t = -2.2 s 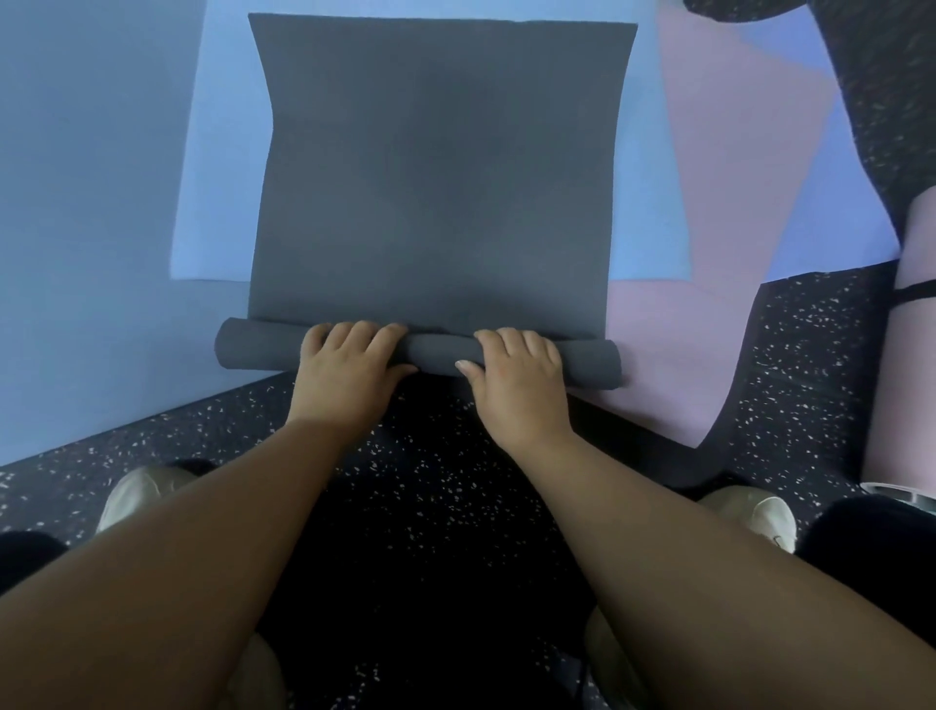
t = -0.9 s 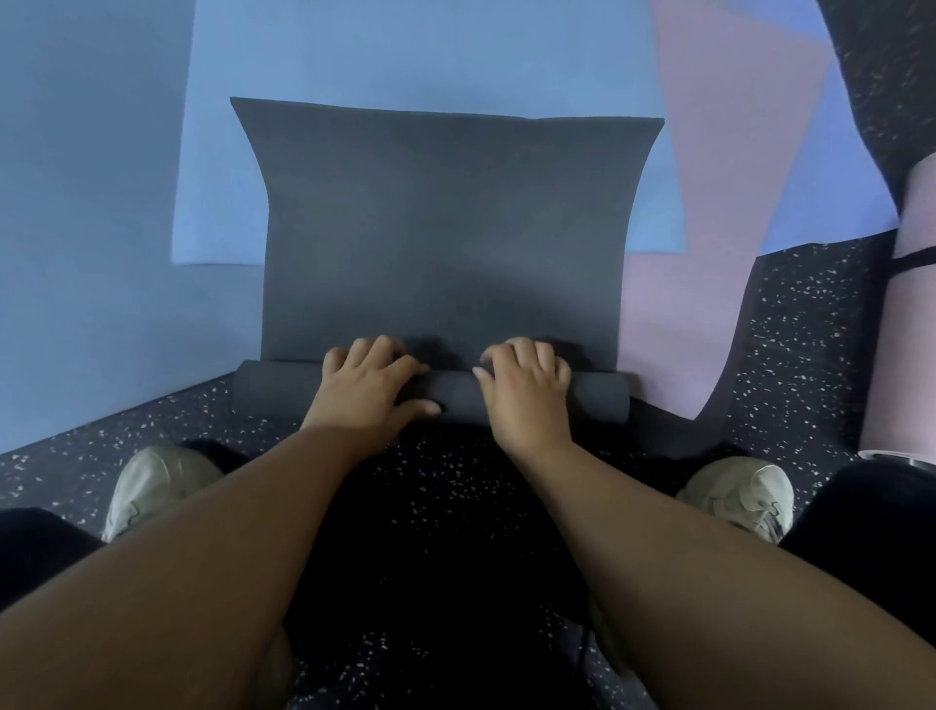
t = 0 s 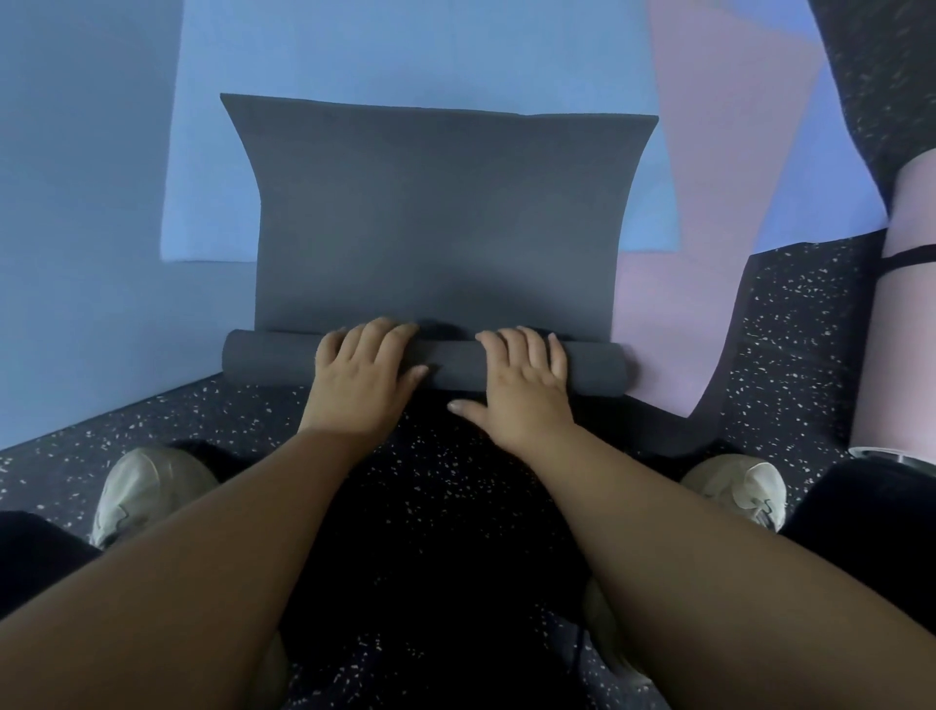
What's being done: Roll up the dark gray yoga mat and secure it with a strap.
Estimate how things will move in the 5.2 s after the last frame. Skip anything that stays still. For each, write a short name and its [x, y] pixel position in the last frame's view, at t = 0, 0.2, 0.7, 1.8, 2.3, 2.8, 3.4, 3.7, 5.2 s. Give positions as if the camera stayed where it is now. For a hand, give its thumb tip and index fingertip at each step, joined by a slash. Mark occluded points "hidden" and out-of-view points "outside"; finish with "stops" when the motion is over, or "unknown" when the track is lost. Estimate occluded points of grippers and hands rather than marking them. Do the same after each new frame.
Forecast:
dark gray yoga mat: [436, 252] [435, 251] [438, 241] [435, 231] [436, 289] [441, 363] [437, 339] [442, 339] [448, 320]
left hand: [420, 363]/[405, 334] [419, 378]/[412, 328] [444, 364]/[417, 260] [416, 336]/[406, 289] [426, 385]/[413, 335] [439, 440]/[431, 378] [432, 401]/[429, 357] [451, 392]/[438, 327] [455, 296]/[433, 270]
right hand: [445, 391]/[479, 321] [445, 387]/[477, 304] [474, 363]/[493, 308] [457, 337]/[471, 266] [461, 388]/[482, 331] [465, 429]/[484, 394] [467, 342]/[485, 299] [470, 336]/[490, 314] [456, 364]/[488, 262]

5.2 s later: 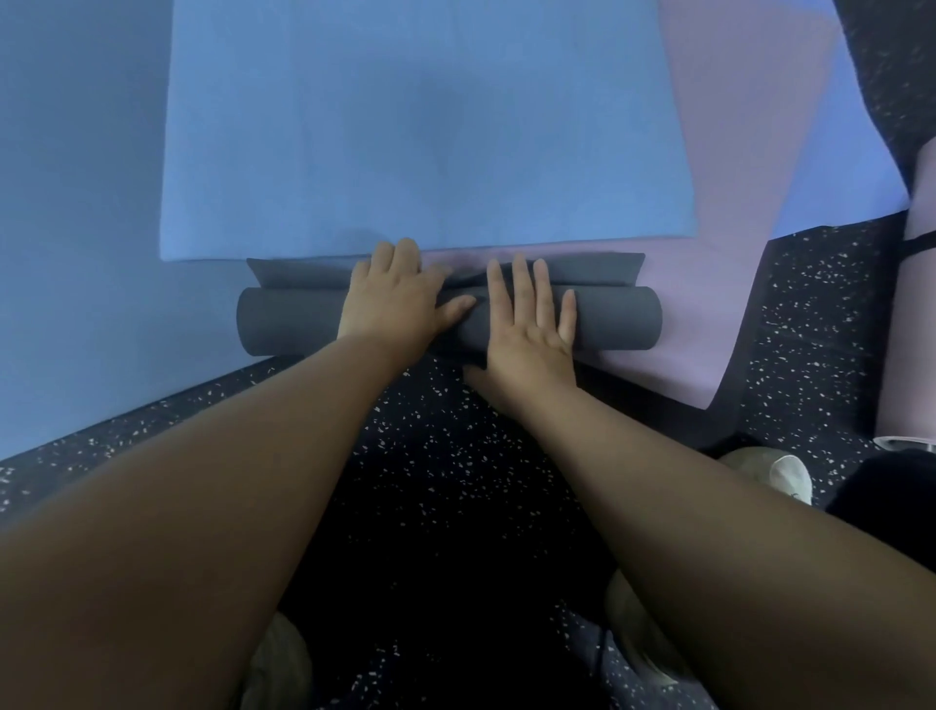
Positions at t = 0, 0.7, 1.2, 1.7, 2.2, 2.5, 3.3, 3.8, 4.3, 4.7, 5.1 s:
dark gray yoga mat: [459, 315] [451, 307] [490, 348] [558, 372] [670, 420] [684, 452] [602, 462] [491, 597] outside outside outside
black elastic strap: hidden hidden hidden hidden hidden hidden [424, 591] outside outside outside outside
left hand: [466, 290]/[442, 263] [406, 341]/[435, 260] [448, 383]/[438, 303] [406, 436]/[399, 348] [462, 572]/[471, 505] [495, 642]/[487, 562] [392, 583]/[404, 558] unknown
right hand: [468, 360]/[500, 253] [465, 335]/[496, 267] [500, 380]/[507, 310] [474, 419]/[437, 335] [590, 453]/[565, 381] [612, 483]/[579, 412] [571, 504]/[585, 401] [446, 593]/[505, 414] unknown

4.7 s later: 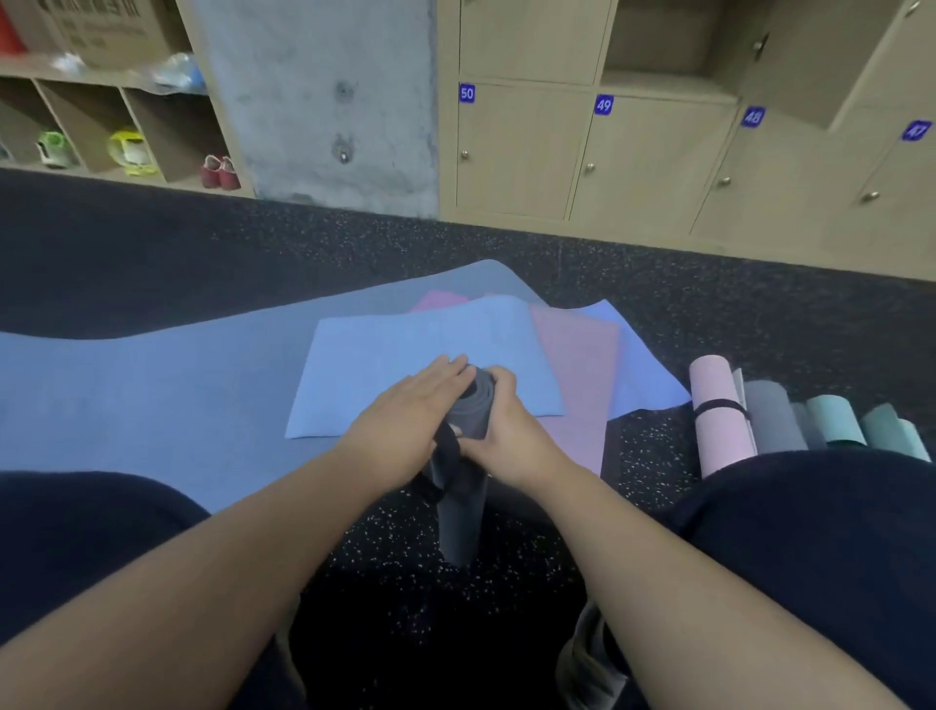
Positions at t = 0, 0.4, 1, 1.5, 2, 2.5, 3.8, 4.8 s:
dark gray yoga mat: [465, 466] [464, 468] [475, 373] [440, 391] [400, 397] [410, 413] [425, 422] [437, 423]
black elastic strap: [442, 463] [451, 475] [360, 363] [363, 320] [380, 323] [401, 359] [452, 370] [454, 401]
left hand: [428, 420]/[467, 357] [440, 419]/[478, 359] [352, 340]/[348, 343] [342, 304]/[395, 273] [387, 352]/[389, 283] [388, 384]/[388, 312] [435, 405]/[416, 323] [447, 404]/[427, 345]
right hand: [445, 432]/[479, 372] [442, 434]/[466, 383] [451, 340]/[474, 282] [402, 370]/[419, 290] [364, 391]/[384, 315] [360, 411]/[384, 334] [450, 377]/[452, 347] [474, 388]/[470, 378]

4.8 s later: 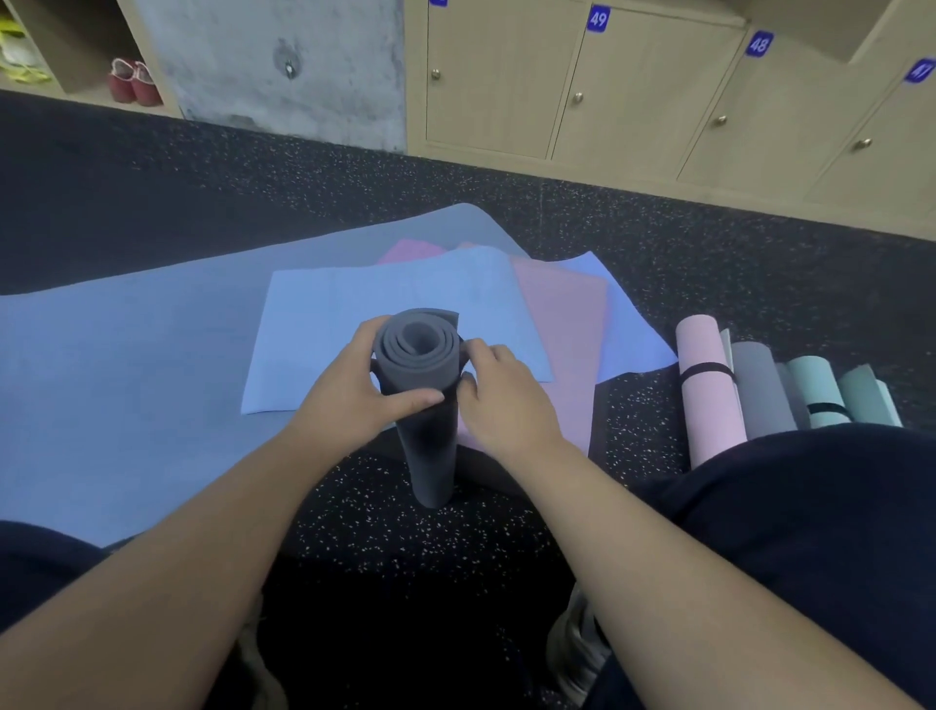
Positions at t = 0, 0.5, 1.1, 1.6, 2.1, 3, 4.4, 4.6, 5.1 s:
dark gray yoga mat: [426, 416] [428, 413] [431, 405] [429, 382] [484, 218] [830, 288] [807, 380] [774, 384] [767, 398]
black elastic strap: [445, 389] [446, 394] [437, 412] [437, 396] [510, 224] [854, 268] [798, 342] [766, 344] [758, 353]
left hand: [438, 394]/[411, 322] [443, 392]/[407, 351] [429, 412]/[400, 431] [441, 406]/[407, 342] [548, 218]/[479, 126] outside/[933, 190] [807, 362]/[800, 362] [806, 376]/[788, 361] [802, 380]/[781, 362]
right hand: [468, 372]/[461, 358] [461, 383]/[460, 360] [465, 404]/[480, 394] [459, 413]/[477, 360] [523, 311]/[573, 178] [848, 415]/outside [798, 435]/[849, 440] [773, 432]/[824, 431] [763, 478]/[797, 447]

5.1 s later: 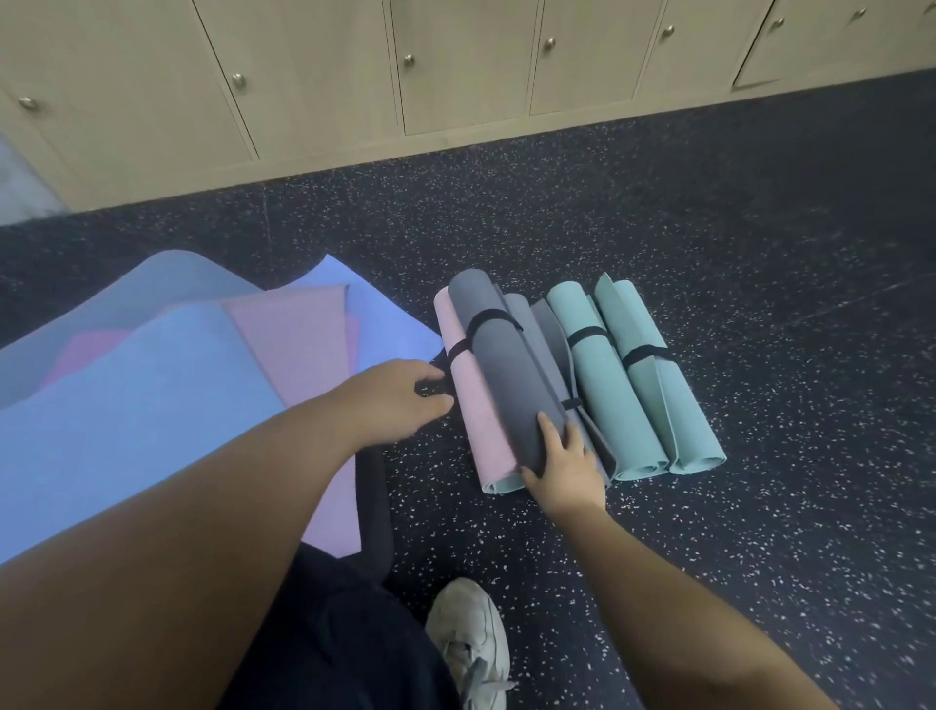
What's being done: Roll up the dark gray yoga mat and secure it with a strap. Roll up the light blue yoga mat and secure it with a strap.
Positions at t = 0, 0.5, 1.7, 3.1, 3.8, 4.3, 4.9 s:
dark gray yoga mat: [509, 366] [508, 364] [449, 340] stops
black elastic strap: [490, 318] [489, 312] hidden [473, 326] stops
light blue yoga mat: [124, 417] [124, 417] [124, 417] [124, 417] [124, 417] [97, 465] [27, 439]
left hand: [453, 392]/[447, 365] [455, 390]/[446, 359] outside [69, 624]/[62, 589] [87, 595]/[62, 573] [78, 581]/[6, 575] outside
right hand: [521, 464]/[543, 411] [514, 450]/[538, 401] outside [195, 517]/[182, 484] [196, 543]/[182, 529] [172, 546]/[142, 530] [98, 497]/[28, 474]

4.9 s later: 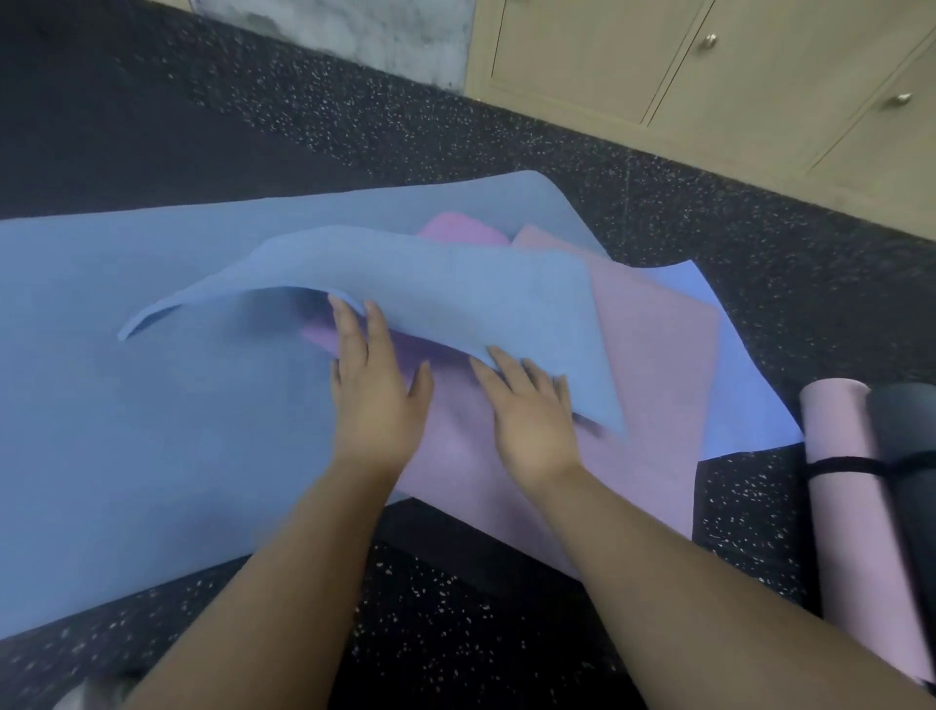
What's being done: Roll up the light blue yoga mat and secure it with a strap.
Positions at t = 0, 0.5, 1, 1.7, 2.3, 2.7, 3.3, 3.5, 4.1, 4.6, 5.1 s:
light blue yoga mat: [409, 290] [170, 156] [194, 92] [417, 329] [438, 378] [433, 383] [421, 388] [420, 382] [421, 376] [419, 372] [415, 389]
left hand: [422, 357]/[362, 295] [278, 198]/[187, 26] outside [457, 460]/[432, 411] [356, 540]/[367, 511] [361, 534]/[376, 536] [379, 566]/[381, 551] [394, 554]/[382, 541] [400, 556]/[382, 546] [394, 526]/[365, 537] [393, 514]/[363, 511]
right hand: [516, 410]/[474, 348] [455, 288]/[377, 207] [434, 185]/outside [535, 337]/[525, 276] [456, 522]/[455, 484] [468, 565]/[472, 581] [478, 555]/[481, 552] [470, 535]/[474, 524] [477, 530]/[480, 536] [468, 538]/[479, 518] [463, 526]/[491, 535]

